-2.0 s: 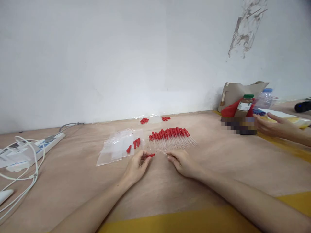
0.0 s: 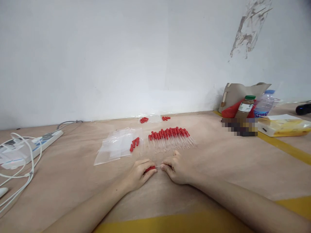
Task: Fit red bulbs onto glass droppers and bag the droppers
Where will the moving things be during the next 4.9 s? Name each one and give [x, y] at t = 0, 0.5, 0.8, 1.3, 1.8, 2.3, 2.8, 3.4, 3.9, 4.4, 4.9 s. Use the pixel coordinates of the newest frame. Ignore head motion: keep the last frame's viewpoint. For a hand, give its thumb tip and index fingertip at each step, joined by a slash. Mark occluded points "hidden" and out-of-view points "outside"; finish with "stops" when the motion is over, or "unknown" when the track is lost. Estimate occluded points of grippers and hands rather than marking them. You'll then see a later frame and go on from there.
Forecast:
red rubber bulb: [151, 168] [156, 147] [162, 130] hidden hidden hidden hidden hidden hidden hidden hidden
clear glass dropper tube: [159, 167] [163, 153] [164, 136] hidden hidden hidden hidden hidden hidden hidden hidden
red rubber bulb: [131, 148] [131, 148] [131, 148] [130, 148] [128, 147] [138, 148] [150, 156] [149, 155] [151, 162] [150, 160] [146, 137]
clear glass dropper tube: hidden hidden hidden hidden hidden [160, 139] [159, 153] [158, 157] [160, 161] [158, 159] [151, 143]
left hand: [155, 169]/[158, 170] [140, 152]/[140, 141] [135, 149]/[132, 141] [135, 150]/[134, 143] [133, 149]/[132, 143] [138, 150]/[140, 149] [151, 158]/[150, 157] [150, 157]/[152, 155] [154, 163]/[156, 162] [154, 162]/[156, 160] [131, 144]/[130, 143]
right hand: [162, 166]/[166, 173] [166, 156]/[168, 162] [165, 137]/[167, 143] [162, 136]/[164, 139] [150, 141]/[149, 141] [167, 143]/[163, 141] [167, 156]/[162, 156] [164, 160]/[159, 161] [167, 159]/[161, 160] [162, 160]/[159, 164] [153, 144]/[155, 150]

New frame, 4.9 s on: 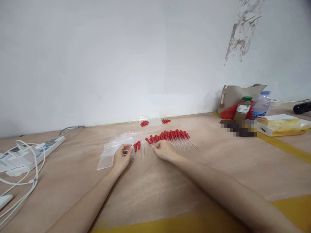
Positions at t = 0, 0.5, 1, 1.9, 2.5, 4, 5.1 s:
red rubber bulb: [136, 147] [136, 147] [137, 143] [140, 140] [154, 160] [152, 170] [157, 139]
clear glass dropper tube: hidden hidden [143, 155] [168, 146] [163, 157] [162, 167] hidden
left hand: [133, 148]/[132, 146] [135, 149]/[136, 147] [140, 144]/[140, 145] [143, 143]/[141, 135] [154, 164]/[149, 162] [158, 171]/[159, 170] [142, 156]/[142, 152]
right hand: [154, 147]/[157, 153] [150, 145]/[154, 149] [144, 148]/[149, 149] [175, 150]/[171, 149] [170, 158]/[168, 161] [167, 166]/[169, 171] [156, 143]/[159, 148]

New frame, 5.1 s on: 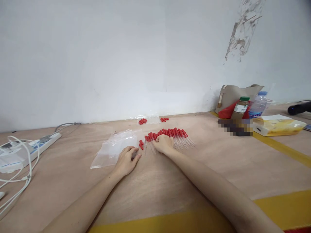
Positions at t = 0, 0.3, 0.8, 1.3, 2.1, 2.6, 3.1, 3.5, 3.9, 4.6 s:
red rubber bulb: [141, 146] [141, 146] [141, 146] [140, 147] [151, 156] [150, 157] [151, 162] [151, 165] [154, 154] [148, 138]
clear glass dropper tube: hidden hidden [145, 152] [157, 138] [160, 153] [160, 158] [160, 160] [159, 164] [161, 160] hidden
left hand: [140, 154]/[140, 150] [140, 154]/[140, 150] [139, 148]/[143, 145] [139, 147]/[141, 143] [153, 158]/[152, 156] [153, 159]/[155, 158] [154, 163]/[156, 164] [156, 166]/[158, 166] [144, 155]/[145, 145] [138, 153]/[136, 149]
right hand: [154, 141]/[156, 146] [151, 141]/[156, 144] [144, 145]/[147, 143] [159, 140]/[160, 144] [167, 157]/[165, 157] [167, 159]/[163, 161] [168, 158]/[162, 160] [165, 162]/[164, 167] [167, 162]/[167, 165] [149, 142]/[153, 145]

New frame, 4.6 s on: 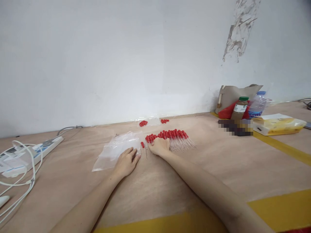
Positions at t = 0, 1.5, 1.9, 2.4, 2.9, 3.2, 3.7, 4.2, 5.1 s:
red rubber bulb: [142, 144] [152, 159] [152, 160] [154, 167] [152, 169] [148, 154] [140, 134] [144, 140] [144, 141]
clear glass dropper tube: [146, 153] [163, 156] [161, 159] [162, 165] [162, 167] [158, 158] [147, 146] [148, 148] hidden
left hand: [139, 155]/[137, 151] [155, 162]/[156, 160] [155, 162]/[156, 163] [157, 168]/[159, 170] [158, 170]/[159, 171] [153, 158]/[152, 153] [146, 137]/[141, 135] [146, 137]/[142, 136] [148, 181]/[152, 166]
right hand: [149, 144]/[154, 146] [170, 158]/[168, 159] [168, 161]/[165, 163] [169, 162]/[167, 166] [165, 164]/[168, 171] [165, 160]/[160, 162] [168, 162]/[164, 163] [171, 160]/[168, 162] [179, 173]/[171, 161]

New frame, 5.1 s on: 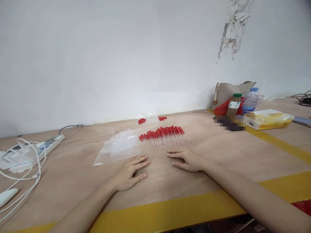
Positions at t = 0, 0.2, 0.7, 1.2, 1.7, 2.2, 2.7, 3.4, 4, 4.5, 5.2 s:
clear zip bag: [126, 145] [126, 145] [124, 145] [159, 168] [163, 168] [161, 165] [161, 164] [161, 165] [160, 161] stops
glass dropper with red bulb: hidden hidden hidden hidden hidden hidden hidden hidden [182, 132] [182, 132] [176, 140]
left hand: [145, 173]/[149, 159] [135, 158]/[134, 149] [125, 150]/[127, 151] [147, 182]/[153, 181] [158, 182]/[159, 161] [154, 179]/[159, 158] unknown
right hand: [174, 165]/[166, 155] [174, 165]/[167, 155] [174, 165]/[167, 155] [177, 164]/[169, 155] [178, 163]/[171, 161] [180, 174]/[173, 168] [180, 174]/[169, 154] [171, 164]/[174, 163] [177, 176]/[170, 170] [168, 135]/[170, 130] [175, 136]/[179, 124]

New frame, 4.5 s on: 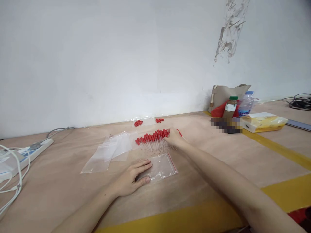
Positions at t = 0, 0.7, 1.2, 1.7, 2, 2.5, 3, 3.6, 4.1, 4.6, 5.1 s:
glass dropper with red bulb: [180, 135] [175, 143] [173, 157] [163, 165] [162, 166] [161, 168] [161, 169] stops
glass dropper with red bulb: hidden hidden [181, 136] [181, 136] [181, 136] [177, 132] [173, 129] [183, 146] [167, 163] [162, 165] [161, 167]
left hand: [149, 179]/[153, 164] [149, 179]/[154, 164] [151, 180]/[154, 162] [152, 180]/[156, 161] [152, 179]/[156, 166] [147, 177]/[150, 173] [148, 177]/[152, 169] [147, 177]/[152, 166] [148, 177]/[152, 163] [148, 177]/[154, 166] [148, 177]/[154, 168]
right hand: [166, 138]/[168, 133] [173, 140]/[177, 127] [176, 152]/[177, 152] [169, 163]/[171, 162] [172, 157]/[172, 159] [172, 128]/[172, 127] [171, 122]/[172, 124] [188, 137]/[189, 141] [174, 160]/[175, 158] [177, 151]/[176, 151] [176, 134]/[177, 131]

